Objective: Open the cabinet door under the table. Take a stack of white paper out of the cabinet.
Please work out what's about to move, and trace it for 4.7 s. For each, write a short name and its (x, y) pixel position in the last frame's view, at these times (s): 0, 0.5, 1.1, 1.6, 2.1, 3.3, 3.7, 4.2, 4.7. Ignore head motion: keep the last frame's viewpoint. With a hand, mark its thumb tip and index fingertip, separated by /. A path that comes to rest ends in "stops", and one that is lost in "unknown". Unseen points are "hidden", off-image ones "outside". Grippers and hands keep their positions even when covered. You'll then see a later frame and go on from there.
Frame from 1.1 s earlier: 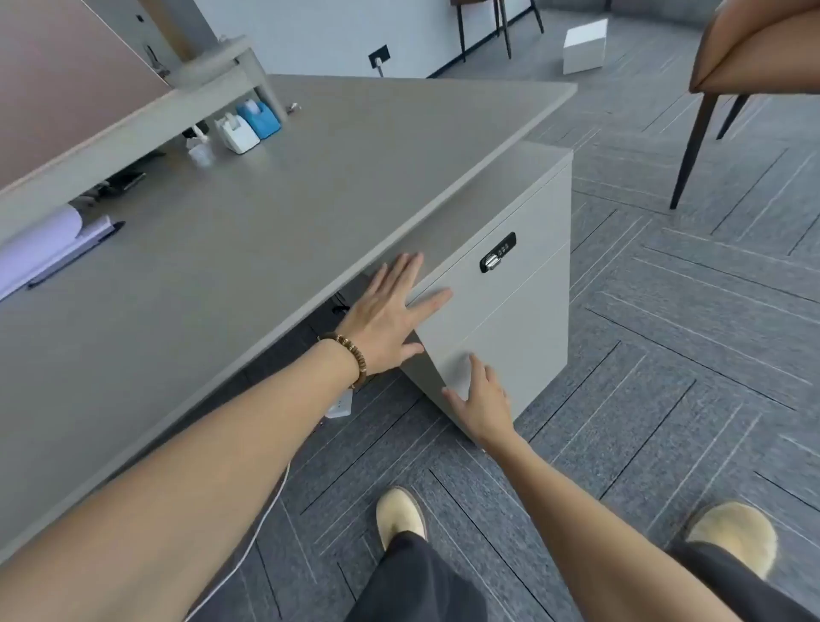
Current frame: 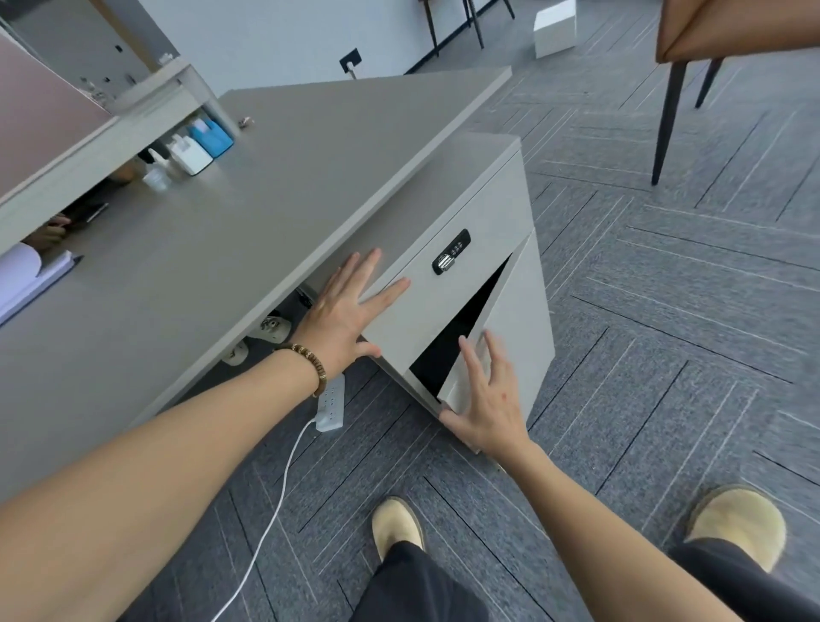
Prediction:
gray cabinet door: (507, 339) (566, 363) (621, 336) (628, 316) (637, 314) stops
stack of white paper: hidden (470, 361) (470, 361) (470, 361) (470, 361) (467, 359) (466, 359) (502, 393) (503, 396)
left hand: (377, 347)/(405, 273) (390, 355)/(405, 270) (418, 331)/(408, 269) (424, 333)/(419, 296) (486, 389)/(465, 362) (492, 391)/(454, 390) (489, 388)/(457, 401) (519, 428)/(494, 439) (506, 415)/(492, 432)
right hand: (442, 410)/(463, 339) (578, 439)/(558, 374) (605, 364)/(627, 282) (572, 308)/(598, 253) (533, 350)/(537, 316) (500, 365)/(500, 339) (502, 370)/(508, 343) (541, 400)/(551, 374) (527, 394)/(541, 387)

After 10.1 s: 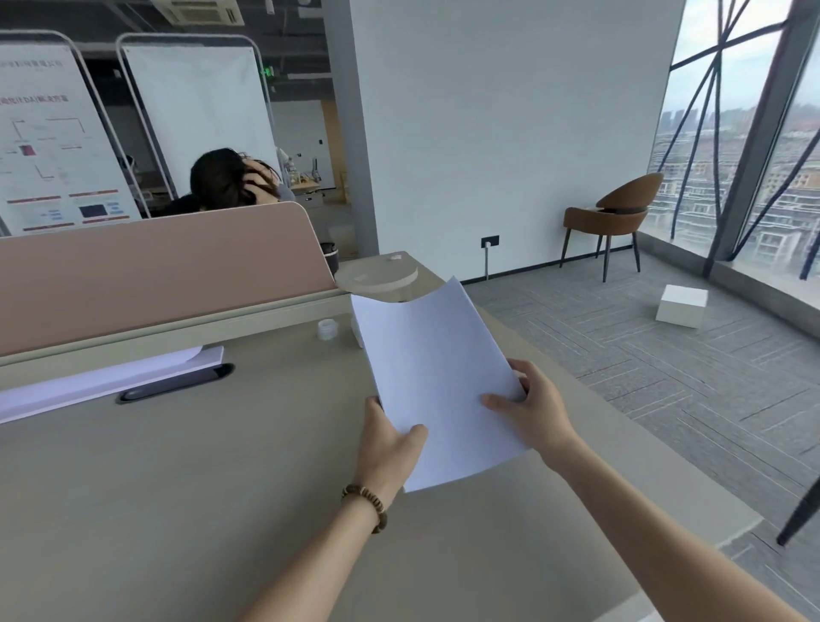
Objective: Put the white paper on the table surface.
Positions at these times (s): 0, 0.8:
stack of white paper: (438, 385) (458, 372)
left hand: (415, 430)/(401, 410) (434, 396)/(412, 375)
right hand: (484, 401)/(496, 367) (506, 375)/(495, 354)

